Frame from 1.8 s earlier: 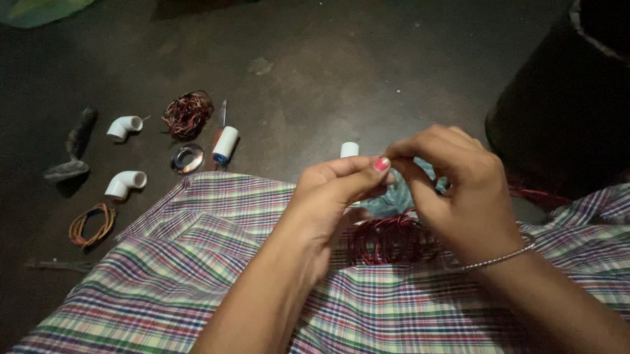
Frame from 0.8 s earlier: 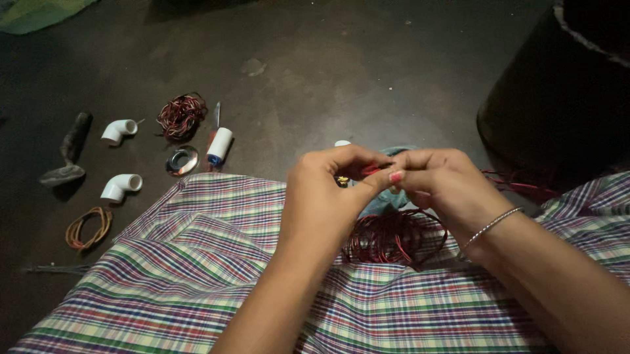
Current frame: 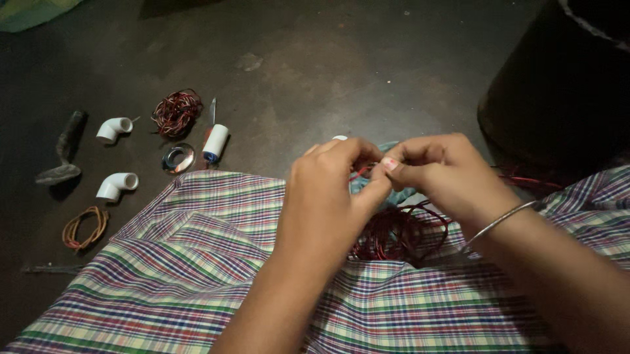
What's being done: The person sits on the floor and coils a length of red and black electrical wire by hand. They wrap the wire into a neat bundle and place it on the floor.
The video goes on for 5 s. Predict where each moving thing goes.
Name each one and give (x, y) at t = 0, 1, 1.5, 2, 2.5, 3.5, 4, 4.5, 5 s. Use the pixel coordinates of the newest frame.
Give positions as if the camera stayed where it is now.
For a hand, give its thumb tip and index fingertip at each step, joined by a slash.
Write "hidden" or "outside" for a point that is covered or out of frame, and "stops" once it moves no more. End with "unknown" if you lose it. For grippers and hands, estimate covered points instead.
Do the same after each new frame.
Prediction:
red and black twisted electrical wire: (396, 234) (390, 242) (375, 233) (386, 237) (431, 203) (417, 139) (367, 214) (410, 230) (352, 238)
left hand: (389, 168)/(373, 159) (366, 158)/(370, 158) (341, 140)/(342, 141) (320, 124)/(330, 133) (408, 233)/(397, 220) (315, 162)/(291, 179) (301, 160)/(272, 165) (413, 222)/(368, 234) (371, 159)/(372, 178)
right hand: (383, 164)/(379, 174) (392, 154)/(386, 173) (398, 127)/(365, 181) (414, 140)/(410, 163) (484, 85)/(491, 92) outside outside (516, 99)/(508, 124) (411, 164)/(390, 200)

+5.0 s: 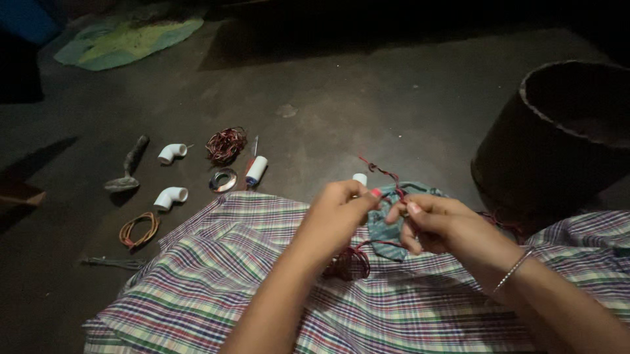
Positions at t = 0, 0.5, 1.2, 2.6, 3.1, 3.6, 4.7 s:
red and black twisted electrical wire: (359, 254) (385, 228) (409, 194) (381, 223) (399, 201) (438, 191) (397, 234)
left hand: (378, 193)/(377, 208) (377, 188)/(380, 199) (411, 207)/(416, 219) (368, 199)/(361, 216) (399, 224)/(410, 233) (416, 241)/(393, 264) (346, 179)/(336, 193)
right hand: (408, 200)/(391, 226) (409, 190)/(378, 202) (412, 189)/(389, 194) (394, 199)/(381, 224) (404, 186)/(386, 201) (475, 152)/(444, 149) (436, 187)/(390, 204)

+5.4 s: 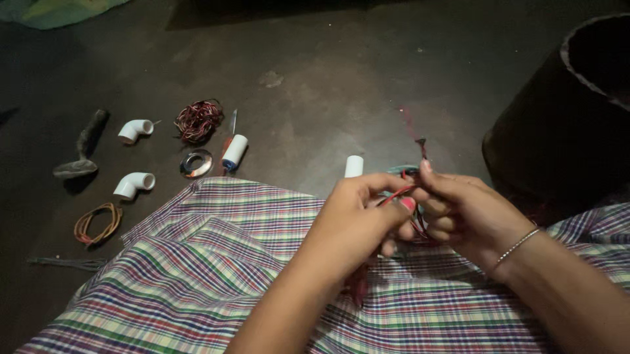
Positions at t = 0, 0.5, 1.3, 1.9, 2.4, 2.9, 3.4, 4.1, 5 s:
red and black twisted electrical wire: (411, 202) (446, 171) (512, 163) (444, 201) (424, 196) (387, 205) (414, 223) (485, 158) (450, 184)
left hand: (414, 201)/(424, 194) (435, 271)/(425, 180) (350, 175)/(315, 191) (312, 186)/(301, 212) (292, 147)/(283, 167) (292, 124)/(271, 156) (359, 180)/(353, 197) (386, 197)/(400, 203) (366, 152)/(382, 154)
right hand: (430, 168)/(417, 200) (458, 141)/(437, 134) (587, 108)/(549, 80) (555, 101)/(496, 123) (506, 145)/(459, 165) (428, 209)/(403, 229) (451, 160)/(419, 185) (493, 137)/(477, 118) (499, 125)/(421, 162)

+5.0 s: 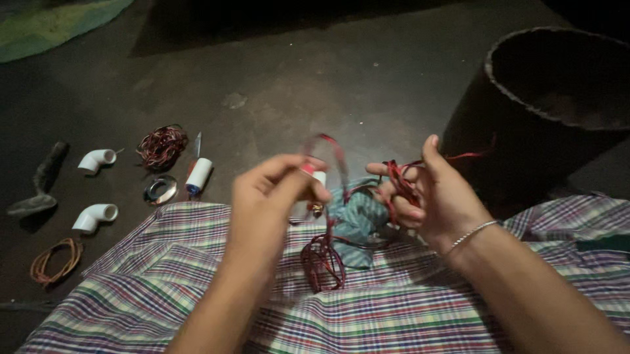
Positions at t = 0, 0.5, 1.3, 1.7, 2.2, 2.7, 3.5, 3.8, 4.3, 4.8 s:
red and black twisted electrical wire: (392, 192) (367, 216) (353, 214) (411, 177) (445, 151) (455, 149) (363, 223) (368, 214) (407, 162) (454, 148)
left hand: (307, 168)/(324, 168) (217, 149)/(222, 148) (304, 160)/(326, 158) (395, 270)/(409, 275) (353, 228)/(356, 245) (292, 190)/(293, 209) (307, 153)/(316, 181) (344, 173)/(360, 196) (395, 254)/(405, 247) (347, 242)/(328, 248)
right hand: (433, 133)/(370, 172) (395, 149)/(355, 215) (369, 182)/(362, 241) (428, 135)/(399, 137) (495, 104)/(459, 85) (499, 95)/(445, 87) (380, 171)/(344, 232) (380, 179)/(374, 227) (440, 120)/(397, 116) (500, 107)/(459, 96)

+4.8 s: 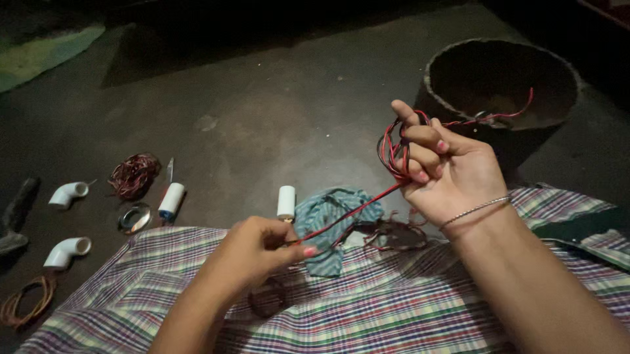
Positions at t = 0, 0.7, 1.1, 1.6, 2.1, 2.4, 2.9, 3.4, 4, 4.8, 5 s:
red and black twisted electrical wire: (399, 157) (439, 147) (363, 205) (321, 241) (334, 212) (366, 185) (445, 126) (478, 124) (408, 165) (372, 186) (348, 203)
left hand: (311, 255)/(294, 262) (262, 240)/(258, 258) (226, 195)/(220, 204) (241, 173)/(243, 188) (307, 209)/(312, 218) (348, 272)/(353, 235) (269, 240)/(296, 189) (170, 214)/(181, 232) (232, 222)/(216, 209) (267, 221)/(255, 224) (253, 182)/(224, 207)
right hand: (433, 119)/(398, 110) (475, 104)/(440, 95) (389, 167)/(348, 189) (343, 229)/(338, 254) (341, 188)/(359, 229) (387, 146)/(349, 156) (498, 89)/(462, 75) (521, 102)/(505, 83) (450, 125)/(419, 114) (395, 144)/(357, 147) (364, 164)/(331, 181)

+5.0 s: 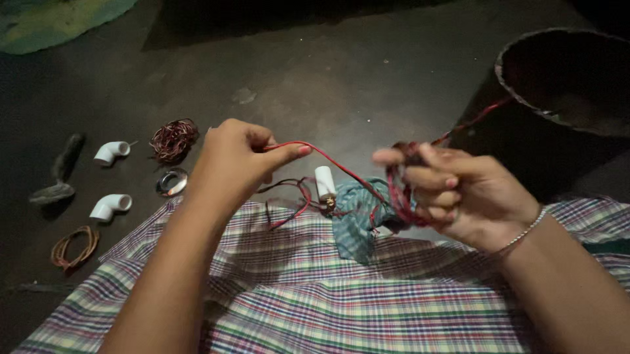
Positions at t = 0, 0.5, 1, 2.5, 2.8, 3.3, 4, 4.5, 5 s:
red and black twisted electrical wire: (402, 187) (377, 189) (415, 160) (426, 176) (402, 198) (401, 196) (409, 191) (404, 197) (401, 194)
left hand: (302, 153)/(270, 175) (343, 173)/(322, 175) (375, 228)/(415, 165) (308, 181)/(296, 171) (341, 186)/(319, 187) (379, 160)/(380, 172) (390, 178)/(399, 191) (401, 171)/(407, 190) (376, 150)/(386, 182)
right hand: (426, 146)/(385, 160) (390, 169)/(369, 186) (434, 135)/(405, 138) (455, 118)/(414, 148) (443, 131)/(386, 185) (440, 132)/(398, 173) (432, 133)/(420, 173) (424, 144)/(404, 181) (432, 138)/(410, 180)

